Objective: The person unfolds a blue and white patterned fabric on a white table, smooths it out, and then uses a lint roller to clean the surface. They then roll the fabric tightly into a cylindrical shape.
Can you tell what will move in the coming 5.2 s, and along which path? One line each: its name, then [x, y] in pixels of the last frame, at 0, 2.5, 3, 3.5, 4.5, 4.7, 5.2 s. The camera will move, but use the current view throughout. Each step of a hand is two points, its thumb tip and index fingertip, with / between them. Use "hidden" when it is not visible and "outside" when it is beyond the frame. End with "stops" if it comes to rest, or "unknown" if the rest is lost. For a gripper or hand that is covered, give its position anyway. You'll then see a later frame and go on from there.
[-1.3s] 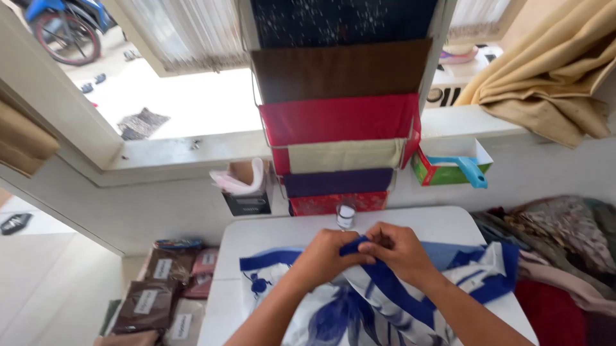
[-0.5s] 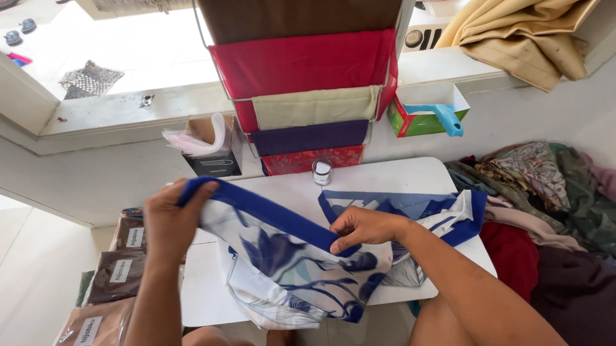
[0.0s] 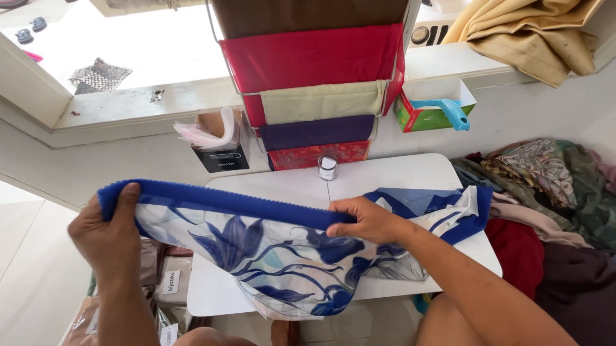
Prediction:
blue and white floral fabric: [289, 252] [310, 261] [311, 262] [337, 244] [342, 246] [335, 243] [325, 245]
right hand: [328, 232]/[334, 231] [407, 216]/[403, 209] [404, 246]/[400, 242] [372, 223]/[366, 215] [379, 225]/[382, 224] [393, 229]/[390, 228] [382, 235]/[390, 202]

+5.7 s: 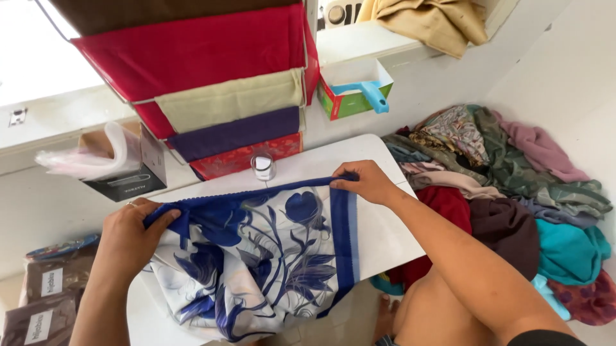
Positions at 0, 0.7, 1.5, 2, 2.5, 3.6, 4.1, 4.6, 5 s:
blue and white floral fabric: [255, 255] [256, 254] [252, 256] [251, 255] [253, 259] [265, 262] [261, 266] [266, 266] [269, 266]
left hand: [174, 215]/[166, 219] [171, 219]/[164, 228] [167, 231]/[159, 238] [170, 241]/[160, 246] [179, 245]/[172, 257] [250, 217]/[246, 221] [266, 220]/[267, 212] [266, 223]/[266, 214] [278, 229]/[269, 211]
right hand: [334, 186]/[333, 184] [347, 179]/[345, 158] [351, 173]/[347, 166] [351, 172]/[347, 166] [352, 175]/[347, 176] [301, 208]/[300, 199] [276, 221]/[276, 215] [276, 218]/[278, 202] [292, 194]/[281, 195]

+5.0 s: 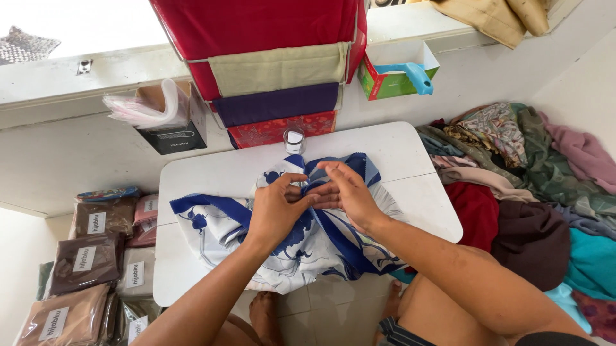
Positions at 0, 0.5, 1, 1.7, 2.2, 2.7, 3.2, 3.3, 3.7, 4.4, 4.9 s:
blue and white floral fabric: [300, 233] [305, 227] [291, 227] [200, 237] [216, 257] [220, 252] [219, 253] [216, 250] [210, 252] [189, 259] [198, 257]
left hand: [314, 199]/[306, 181] [299, 226]/[304, 190] [227, 252]/[230, 201] outside [31, 210]/outside [45, 210]/[1, 186] [42, 211]/[4, 191] [41, 208]/[33, 217] [29, 210]/[23, 220] [6, 215]/[5, 220] [22, 209]/outside
right hand: [331, 168]/[319, 168] [343, 164]/[328, 184] [311, 220]/[338, 233] [351, 239]/[334, 199] [369, 268]/[371, 257] [370, 264]/[390, 236] [370, 268]/[380, 251] [365, 256]/[377, 254] [364, 254]/[365, 247] [375, 300]/[373, 289] [374, 281]/[373, 268]

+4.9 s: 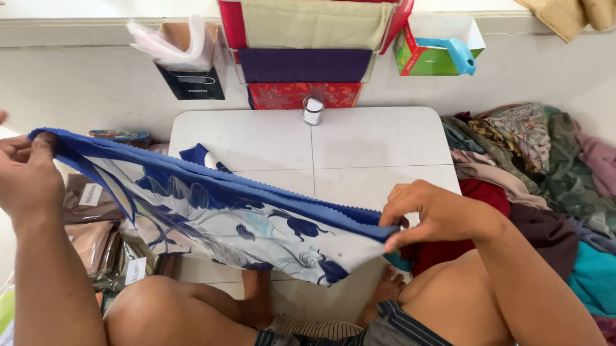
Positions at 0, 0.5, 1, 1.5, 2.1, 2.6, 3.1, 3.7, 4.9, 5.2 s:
blue and white floral fabric: [212, 207] [226, 207] [242, 220] [248, 211] [249, 197] [267, 207] [301, 227] [344, 268] [318, 124] [320, 189]
left hand: [42, 136]/[7, 122] [61, 140]/[70, 138] [114, 142]/[117, 136] [132, 136]/[133, 132] [100, 131]/[96, 126] [70, 132]/[65, 122] [110, 166]/[120, 160] [142, 194]/[154, 194] [107, 188]/[113, 183] [134, 258]/[139, 256]
right hand: [388, 253]/[388, 240] [392, 221]/[394, 220] [396, 268]/[399, 246] [399, 259]/[407, 257] [395, 203]/[408, 194] [431, 181]/[438, 148] [466, 205]/[463, 201] [542, 191]/[534, 182] [558, 163]/[543, 145] [520, 256]/[511, 250]

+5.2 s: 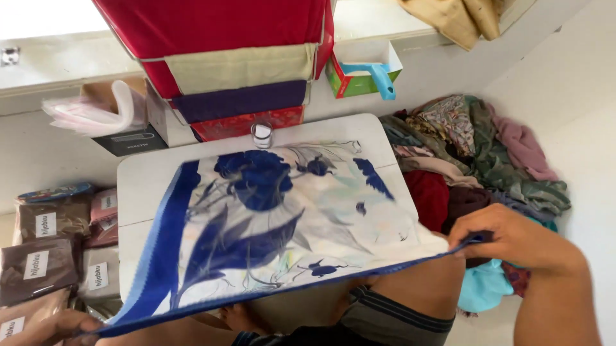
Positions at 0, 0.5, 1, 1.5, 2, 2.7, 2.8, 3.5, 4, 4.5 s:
blue and white floral fabric: [279, 221] [289, 227] [293, 215] [295, 213] [282, 209] [281, 209] [280, 207] [281, 207] [273, 203] [268, 213]
left hand: [93, 332]/[98, 327] [155, 266]/[157, 267] [193, 181]/[194, 177] [203, 170]/[204, 169] [179, 184]/[178, 182] [215, 187]/[205, 171] [216, 188]/[205, 172] [214, 188]/[205, 171] [228, 198]/[220, 176] [270, 203]/[269, 179]
right hand: [460, 255]/[452, 251] [406, 219]/[400, 214] [393, 173]/[389, 168] [385, 169]/[382, 165] [361, 156]/[358, 150] [346, 152]/[349, 147] [347, 151]/[350, 147] [348, 142]/[352, 135] [317, 179]/[317, 150] [293, 190]/[296, 164]

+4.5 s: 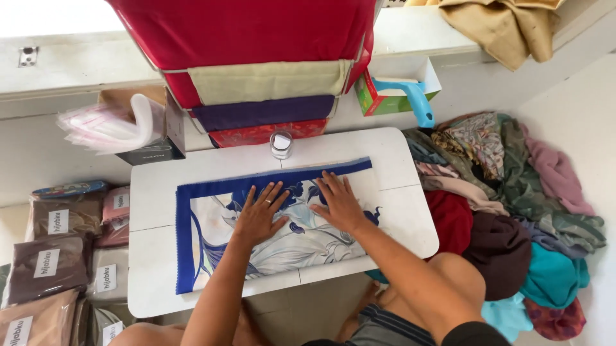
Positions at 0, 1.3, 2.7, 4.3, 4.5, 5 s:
blue and white floral fabric: [284, 228] [281, 212] [283, 232] stops
blue-handled lint roller: [412, 94] [412, 94] [412, 94] [402, 93] [416, 94] [383, 217]
left hand: [286, 217]/[288, 191] [254, 176]/[252, 173] [266, 233]/[256, 204] unknown
right hand: [312, 206]/[317, 178] [318, 164]/[318, 160] [301, 196]/[302, 169] [408, 108]/[431, 81] [418, 127]/[431, 100] [388, 235]/[392, 217]

